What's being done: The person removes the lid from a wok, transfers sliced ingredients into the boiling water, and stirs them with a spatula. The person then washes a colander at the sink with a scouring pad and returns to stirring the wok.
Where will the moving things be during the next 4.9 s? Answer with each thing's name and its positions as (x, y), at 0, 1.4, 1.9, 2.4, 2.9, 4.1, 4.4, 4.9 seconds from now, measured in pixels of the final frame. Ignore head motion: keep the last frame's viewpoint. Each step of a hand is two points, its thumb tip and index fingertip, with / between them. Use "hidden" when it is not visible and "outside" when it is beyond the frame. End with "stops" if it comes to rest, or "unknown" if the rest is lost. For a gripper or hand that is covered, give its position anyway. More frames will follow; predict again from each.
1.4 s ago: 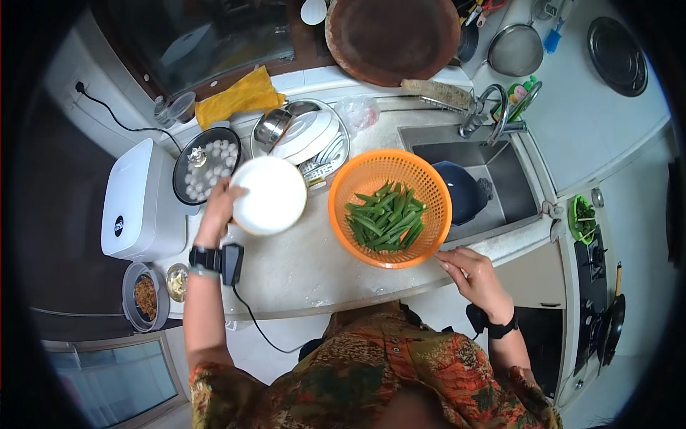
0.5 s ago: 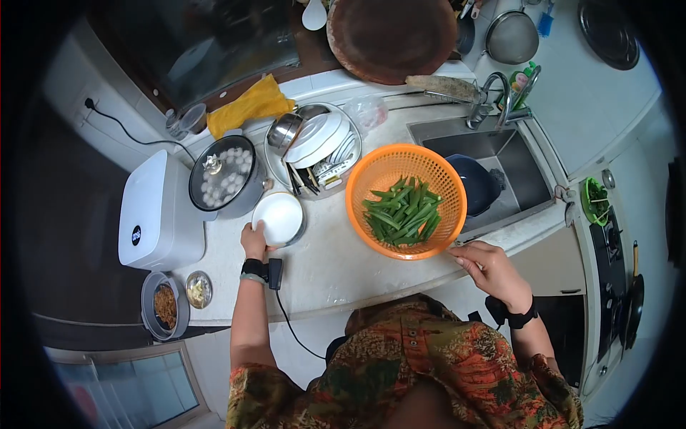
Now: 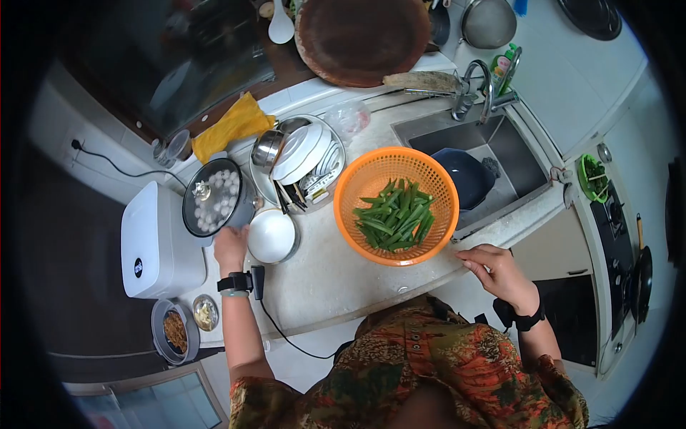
plate with blue concentric rings: (293, 150) (292, 131) (238, 126) (306, 211) (450, 251) (606, 238) stops
left hand: (247, 224)/(241, 230) (283, 144)/(281, 137) (228, 150)/(220, 140) (274, 243)/(278, 228) (443, 278)/(442, 253) (607, 226)/(608, 224) (611, 227)/(611, 223) (614, 234)/(612, 233)
right hand: (467, 261)/(461, 253) (485, 267)/(482, 260) (478, 272)/(475, 263) (460, 283)/(457, 275) (530, 298)/(527, 290) (643, 321)/(646, 319) (636, 327)/(641, 325) (646, 321)/(648, 319)

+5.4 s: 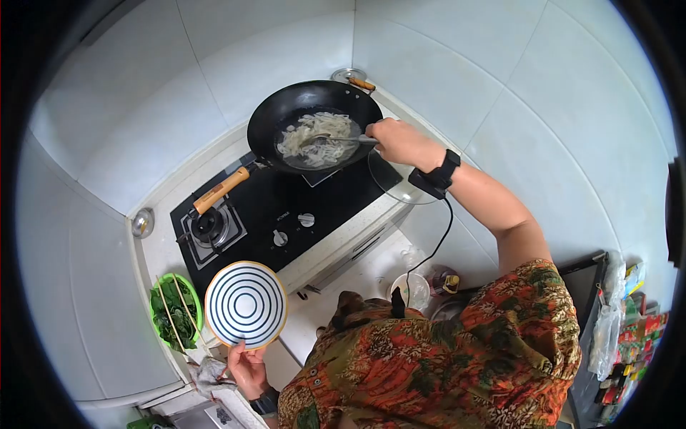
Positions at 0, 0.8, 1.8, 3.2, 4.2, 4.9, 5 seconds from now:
plate with blue concentric rings: (245, 306) (242, 294) (235, 286) stops
metal spatula: (343, 138) (365, 130) (351, 125) (322, 150) (339, 139) (350, 126) (358, 117)
left hand: (239, 342)/(238, 330) (241, 324)/(240, 314) (235, 314)/(236, 305) (239, 318)/(232, 314) (239, 321)/(237, 316) stops
right hand: (384, 142)/(379, 137) (394, 134)/(394, 141) (381, 141)/(377, 131) (369, 161)/(363, 148) (374, 159)/(373, 150) (383, 148)/(376, 134) (387, 144)/(381, 129)

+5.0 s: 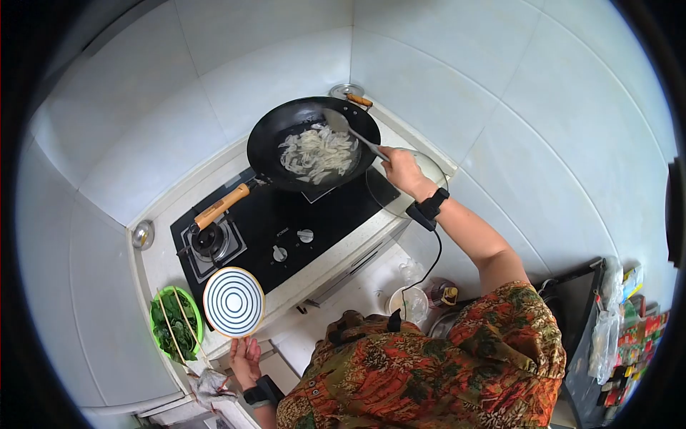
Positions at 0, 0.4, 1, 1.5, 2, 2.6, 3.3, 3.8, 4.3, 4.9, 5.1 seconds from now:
metal spatula: (356, 135) (336, 150) (330, 155) (331, 190) hidden hidden hidden hidden hidden hidden hidden
left hand: (240, 339)/(236, 335) (239, 344)/(233, 340) (244, 352)/(238, 348) (248, 368)/(243, 367) outside outside outside unknown
right hand: (384, 161)/(378, 146) (379, 174)/(367, 158) (378, 181)/(361, 168) (338, 246)/(328, 243) (304, 326)/(299, 328) outside outside outside unknown

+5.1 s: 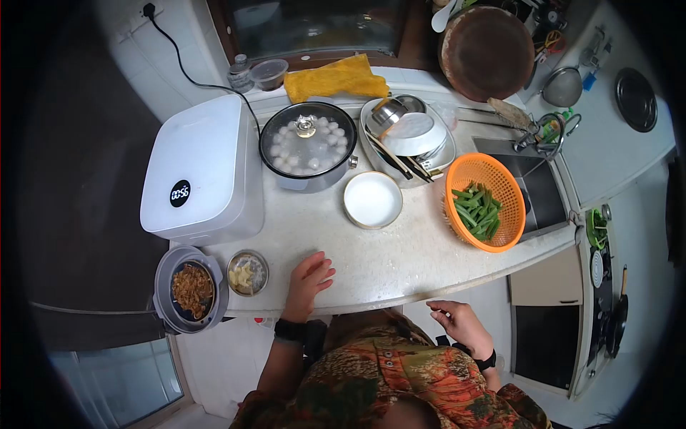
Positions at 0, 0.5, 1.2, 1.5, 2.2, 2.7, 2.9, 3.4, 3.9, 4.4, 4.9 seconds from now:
orange colander of okra: (485, 202) (485, 202) (485, 202) (485, 202) (484, 228) (478, 238) stops
glass pot lid with ornate metal knob: (308, 138) (308, 138) (308, 138) (308, 138) (308, 138) (308, 138) (313, 135) (307, 133) (292, 94) (312, 134) (312, 133)
left hand: (325, 262)/(323, 253) (338, 270)/(336, 260) (368, 276)/(364, 264) (369, 276)/(365, 262) (340, 235)/(335, 220) (320, 142)/(306, 134) (318, 117)/(291, 110) (312, 114)/(299, 118) (302, 83)/(293, 91) (318, 121)/(305, 122) (321, 123)/(295, 114)
right hand: (433, 312)/(432, 302) (442, 320)/(441, 310) (488, 300)/(487, 293) (520, 245)/(518, 245) (501, 265)/(493, 262) (499, 273)/(491, 272) stops

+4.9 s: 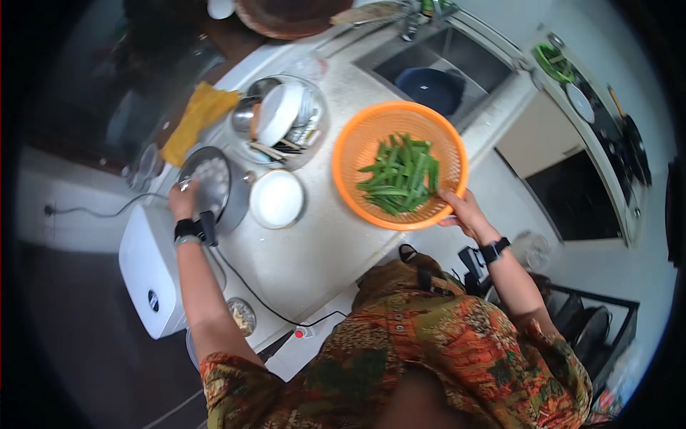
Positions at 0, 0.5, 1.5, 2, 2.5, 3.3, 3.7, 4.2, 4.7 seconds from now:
orange colander of okra: (400, 165) (396, 158) (387, 153) stops
left hand: (197, 176)/(179, 183) (294, 257)/(274, 239) (382, 239)/(376, 217) (369, 258)/(369, 240) (391, 264)/(392, 246) (418, 263)/(421, 245) (462, 255)/(462, 239) (512, 234)/(508, 218) (576, 227)/(577, 212)
right hand: (443, 189)/(439, 188) (452, 177)/(444, 168) (459, 249)/(456, 237) (454, 282)/(456, 268) (454, 299)/(459, 286) (476, 304)/(482, 293) (491, 311)/(496, 302) (524, 295)/(527, 286) (547, 296)/(549, 289)

